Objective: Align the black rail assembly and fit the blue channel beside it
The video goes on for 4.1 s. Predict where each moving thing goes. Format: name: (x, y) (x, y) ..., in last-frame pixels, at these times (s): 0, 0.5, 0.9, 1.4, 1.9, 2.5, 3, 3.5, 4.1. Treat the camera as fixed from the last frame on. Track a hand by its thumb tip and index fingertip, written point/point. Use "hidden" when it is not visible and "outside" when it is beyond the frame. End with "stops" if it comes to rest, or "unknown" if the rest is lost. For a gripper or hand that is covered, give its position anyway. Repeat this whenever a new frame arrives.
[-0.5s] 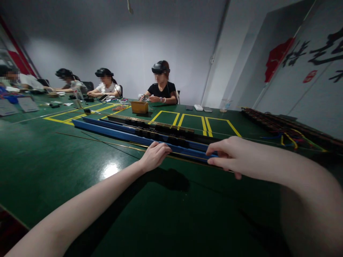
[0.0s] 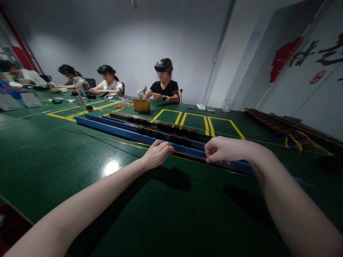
long thin brass rod: (185, 156) (184, 145) (183, 139) (187, 141) (201, 143) (211, 145) (218, 148) (225, 138) (250, 140)
left hand: (171, 151)/(173, 151) (151, 137)/(152, 134) (127, 127)/(123, 124) (130, 126)/(127, 125) (133, 127)/(131, 126) (141, 129)/(140, 129) (148, 130)/(147, 130) (146, 132)/(148, 129) (176, 130)/(180, 130)
right hand: (208, 162)/(212, 161) (228, 153)/(232, 153) (244, 153)/(249, 152) (226, 144)/(230, 146) (212, 146)/(214, 148) (206, 142)/(206, 146) (210, 149)/(207, 149) (246, 139)/(251, 147) (283, 142)/(277, 148)

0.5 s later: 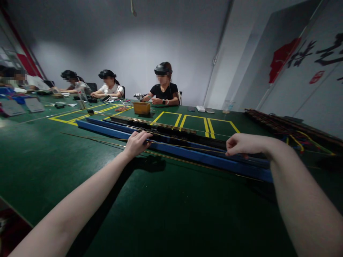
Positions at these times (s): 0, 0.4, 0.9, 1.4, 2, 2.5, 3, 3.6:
long thin brass rod: (183, 147) (182, 141) (186, 143) (200, 145) (210, 147) (217, 149) (223, 139) (248, 141)
left hand: (151, 140)/(151, 137) (127, 130)/(123, 127) (129, 129)/(127, 128) (133, 130)/(130, 129) (140, 132)/(140, 132) (147, 133)/(146, 133) (146, 135)/(147, 131) (175, 133)/(179, 132)
right hand: (226, 154)/(231, 155) (243, 155)/(248, 153) (224, 146)/(229, 148) (211, 147)/(213, 150) (204, 144)/(204, 147) (208, 151)/(205, 151) (244, 140)/(250, 148) (281, 142)/(277, 148)

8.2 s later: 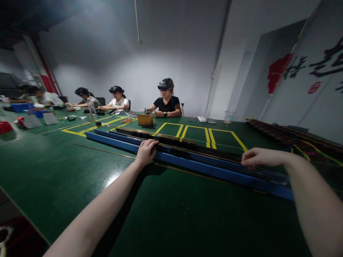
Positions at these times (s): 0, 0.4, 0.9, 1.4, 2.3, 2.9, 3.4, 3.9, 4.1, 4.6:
long thin brass rod: (209, 156) (206, 155) (198, 154) (196, 153) (198, 152) (193, 151) (193, 152) (191, 152) (190, 152) (186, 150)
left hand: (155, 148)/(159, 143) (150, 145)/(155, 142) (143, 142)/(145, 137) (141, 144)/(146, 139) (139, 144)/(141, 138) (139, 144)/(141, 138) (156, 150)/(163, 144) stops
right hand: (242, 165)/(246, 167) (228, 163)/(231, 165) (217, 161)/(214, 161) (211, 154)/(208, 155) (230, 158)/(240, 160) (211, 158)/(211, 157) (210, 155)/(208, 155) (248, 157)/(256, 168) (241, 156)/(250, 165) (207, 157)/(207, 157)

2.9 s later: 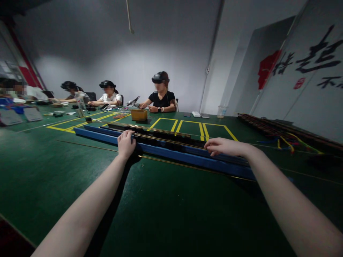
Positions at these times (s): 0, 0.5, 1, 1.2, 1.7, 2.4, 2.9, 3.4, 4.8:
long thin brass rod: (188, 144) (187, 145) (185, 145) (184, 145) (180, 143) (179, 143) (177, 143) stops
left hand: (133, 139)/(135, 132) (150, 145)/(158, 138) stops
right hand: (205, 150)/(205, 150) (204, 147)/(203, 148) (240, 148)/(247, 158) (234, 147)/(241, 156) (201, 149)/(201, 149) (229, 148)/(242, 155) (215, 148)/(219, 150) (209, 146)/(208, 149) (209, 147)/(205, 148)

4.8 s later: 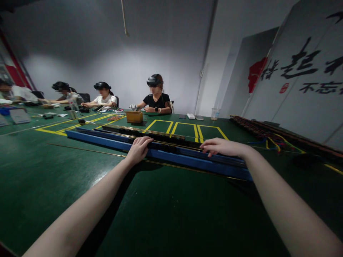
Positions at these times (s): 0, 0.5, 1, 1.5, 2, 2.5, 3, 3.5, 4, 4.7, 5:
left hand: (146, 147)/(153, 140) (146, 147)/(154, 141) (147, 148)/(155, 141) (147, 147)/(154, 141) (147, 147)/(154, 141) (148, 148)/(156, 142) (145, 145)/(149, 141) (147, 147)/(154, 141) (147, 147)/(153, 139) (146, 146)/(153, 138) (140, 142)/(142, 135)
right hand: (202, 148)/(199, 149) (202, 154)/(204, 157) (201, 154)/(202, 156) (199, 154)/(200, 158) (196, 154)/(198, 157) (195, 153)/(191, 151) (202, 150)/(199, 149) (201, 151)/(199, 151) (194, 155)/(188, 147) (181, 161)/(178, 143) (181, 157)/(182, 157)

